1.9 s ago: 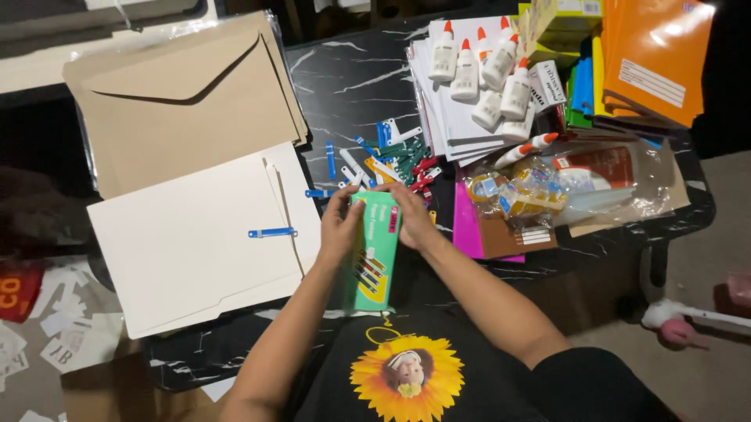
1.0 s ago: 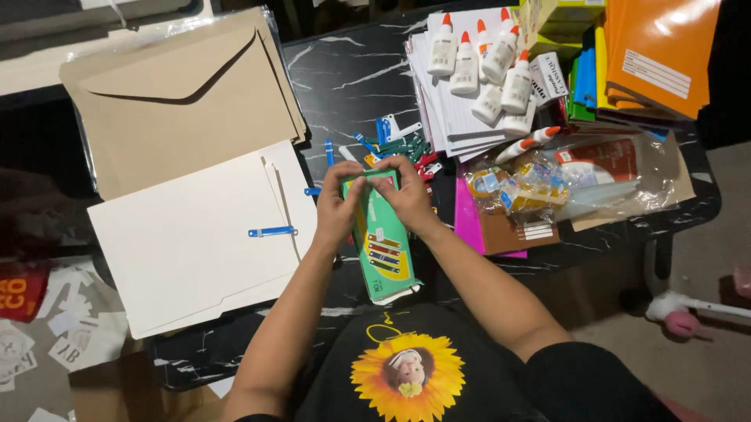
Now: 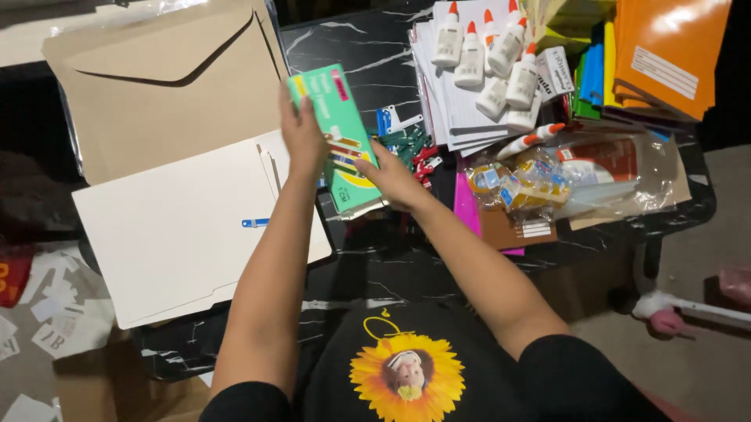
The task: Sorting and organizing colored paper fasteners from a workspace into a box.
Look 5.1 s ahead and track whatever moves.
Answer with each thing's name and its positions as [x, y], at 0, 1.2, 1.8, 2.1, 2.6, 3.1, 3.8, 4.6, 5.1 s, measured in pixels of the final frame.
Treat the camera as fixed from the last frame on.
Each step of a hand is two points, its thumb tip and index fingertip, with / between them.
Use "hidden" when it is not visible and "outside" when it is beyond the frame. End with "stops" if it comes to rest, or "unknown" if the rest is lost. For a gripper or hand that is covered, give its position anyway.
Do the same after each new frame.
green fastener box: [338, 141] [333, 91] stops
bunch of blue fasteners: hidden hidden hidden hidden hidden hidden [329, 165] [325, 151] [317, 145]
blue paper fastener: [323, 148] [323, 148] [323, 148] [323, 148] [317, 140] [329, 168] hidden hidden hidden
pile of multicolored fasteners: [405, 150] [369, 158] [383, 189] [378, 194] [374, 210] [366, 215] stops
left hand: [306, 98]/[286, 76] [322, 179]/[323, 182] [375, 162]/[382, 138] [373, 187]/[382, 165] [327, 160]/[318, 144] [328, 181]/[322, 169] [339, 171]/[342, 166] [334, 153]/[336, 156] [325, 149]/[330, 147]
right hand: [355, 157]/[358, 132] [351, 183]/[362, 183] [390, 157]/[387, 133] [386, 158]/[381, 134] [386, 197]/[386, 180] [384, 188]/[379, 174] [340, 179]/[336, 174] [361, 153]/[365, 149] [320, 140]/[319, 139]

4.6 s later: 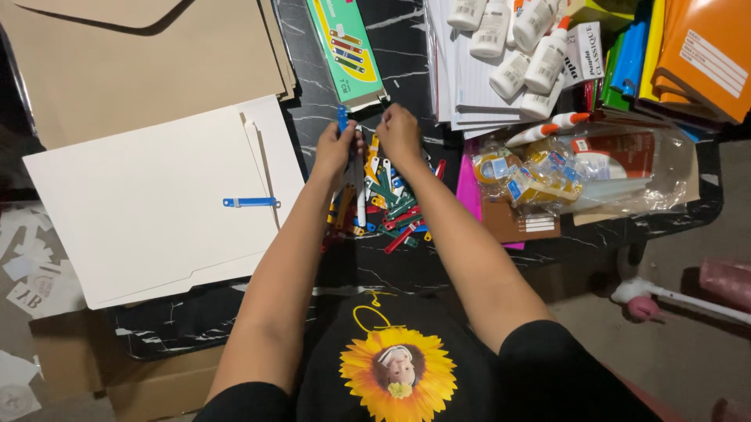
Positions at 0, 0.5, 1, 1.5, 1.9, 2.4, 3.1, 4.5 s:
bunch of blue fasteners: [343, 121] [335, 115] [327, 147] [323, 132] [325, 145] [330, 131] [337, 141] [307, 127]
blue paper fastener: [251, 202] [251, 202] [243, 199] [333, 122] [349, 121] [355, 111] [369, 109] hidden
left hand: [353, 124]/[355, 127] [343, 119]/[349, 117] [328, 139]/[331, 131] [314, 116]/[322, 128] [331, 131]/[330, 131] [341, 122]/[336, 118] [331, 128]/[334, 115] [315, 123]/[320, 134]
right hand: [382, 124]/[386, 120] [341, 110]/[339, 109] [259, 191]/[258, 188] [343, 125]/[345, 125] [392, 86]/[395, 73] [388, 90]/[389, 90] [395, 106]/[391, 102] [356, 167]/[353, 164]

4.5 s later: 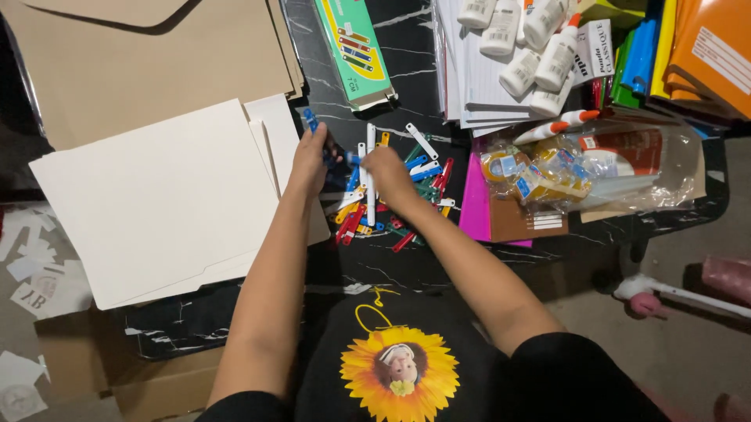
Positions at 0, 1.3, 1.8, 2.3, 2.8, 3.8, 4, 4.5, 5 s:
bunch of blue fasteners: [315, 129] [339, 120] [328, 103] [329, 105] [329, 122] [326, 111] [332, 119] stops
left hand: [322, 124]/[327, 136] [343, 127]/[350, 123] [324, 116]/[317, 105] [326, 120]/[319, 111] [328, 180]/[330, 176] [320, 115]/[309, 104] [334, 141]/[327, 133] [363, 183]/[362, 170] [370, 177]/[358, 175]
right hand: [363, 168]/[360, 166] [351, 132]/[349, 127] [415, 155]/[414, 150] [423, 172]/[424, 166] [406, 168]/[408, 157] [379, 158]/[386, 155] [379, 175]/[386, 170] [428, 157]/[423, 156] [430, 156]/[430, 155]

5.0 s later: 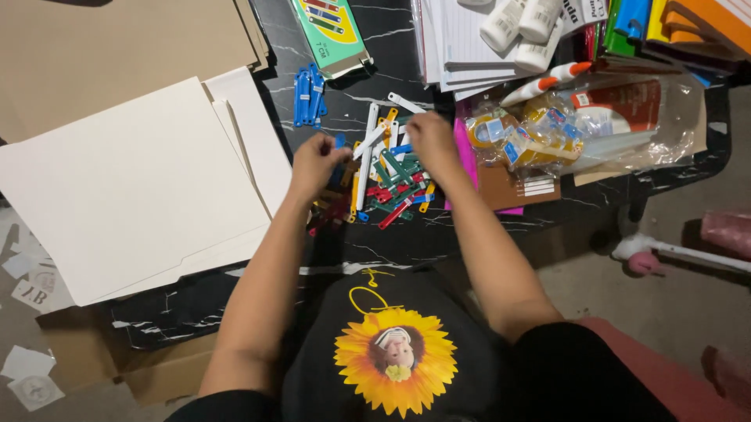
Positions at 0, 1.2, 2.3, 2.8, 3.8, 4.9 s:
left hand: [348, 153]/[336, 152] [301, 93]/[301, 97] [354, 204]/[351, 189] [360, 226]/[366, 207] [364, 216]/[362, 211] [293, 102]/[251, 71]
right hand: [410, 126]/[411, 126] [314, 98]/[320, 96] [422, 186]/[424, 177] [443, 205]/[436, 199] [333, 105]/[339, 105] [311, 93]/[308, 81]

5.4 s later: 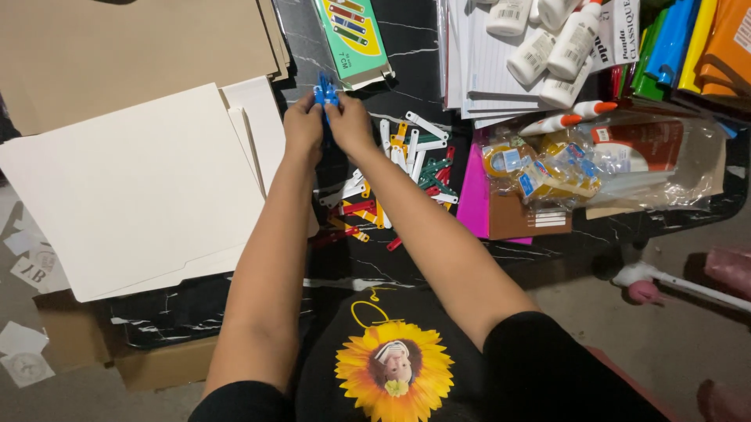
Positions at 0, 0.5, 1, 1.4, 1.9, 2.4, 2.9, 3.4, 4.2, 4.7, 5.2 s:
green fastener box: [352, 38] [352, 38] [352, 38] [352, 38] [352, 38] [352, 38] [354, 15] [370, 17] [352, 32] [374, 41] [352, 39]
bunch of blue fasteners: [325, 94] [338, 95] [334, 96] [359, 84] [368, 91] [394, 87] [378, 102] [380, 110] [393, 97] [364, 97] [389, 85]
left hand: [320, 104]/[321, 90] [327, 103]/[325, 89] [308, 84]/[312, 71] [348, 130]/[336, 120] [348, 107]/[346, 95] [359, 72]/[354, 63] [343, 73]/[340, 49] [353, 92]/[350, 79] [354, 108]/[352, 89] [360, 104]/[357, 74] [363, 101]/[363, 72]
right hand: [327, 105]/[330, 104] [330, 100]/[328, 94] [329, 105]/[324, 95] [351, 88]/[348, 86] [367, 92]/[356, 93] [387, 87]/[381, 91] [372, 104]/[372, 112] [375, 104]/[368, 115] [399, 113]/[409, 113] [398, 110]/[398, 105] [422, 85]/[417, 73]

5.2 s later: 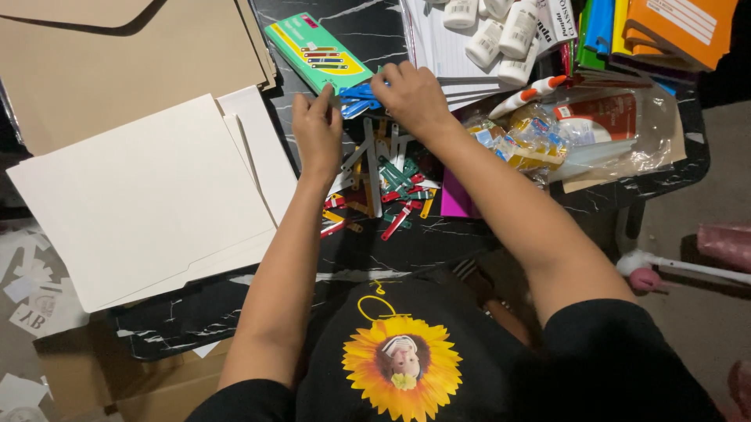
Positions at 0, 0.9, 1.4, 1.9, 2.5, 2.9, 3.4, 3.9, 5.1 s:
green fastener box: [318, 57] [309, 54] [303, 55] [304, 57] [311, 61] [306, 54] [305, 24] [301, 7] [319, 45]
bunch of blue fasteners: [359, 98] [346, 87] [355, 77] [358, 78] [356, 106] [357, 95] [353, 58] hidden hidden
left hand: [334, 111]/[331, 84] [340, 104]/[338, 81] [334, 100]/[331, 79] [334, 107]/[332, 85] [331, 117]/[325, 95] [328, 113]/[308, 86] [310, 68]/[302, 51] [300, 53]/[293, 36] [327, 87]/[325, 69]
right hand: [384, 91]/[379, 80] [369, 97]/[368, 86] [359, 95]/[365, 83] [355, 91]/[358, 77] [370, 115]/[367, 103] [355, 104]/[361, 79] [367, 25]/[362, 25] [381, 66]/[375, 58] [365, 76]/[368, 65]

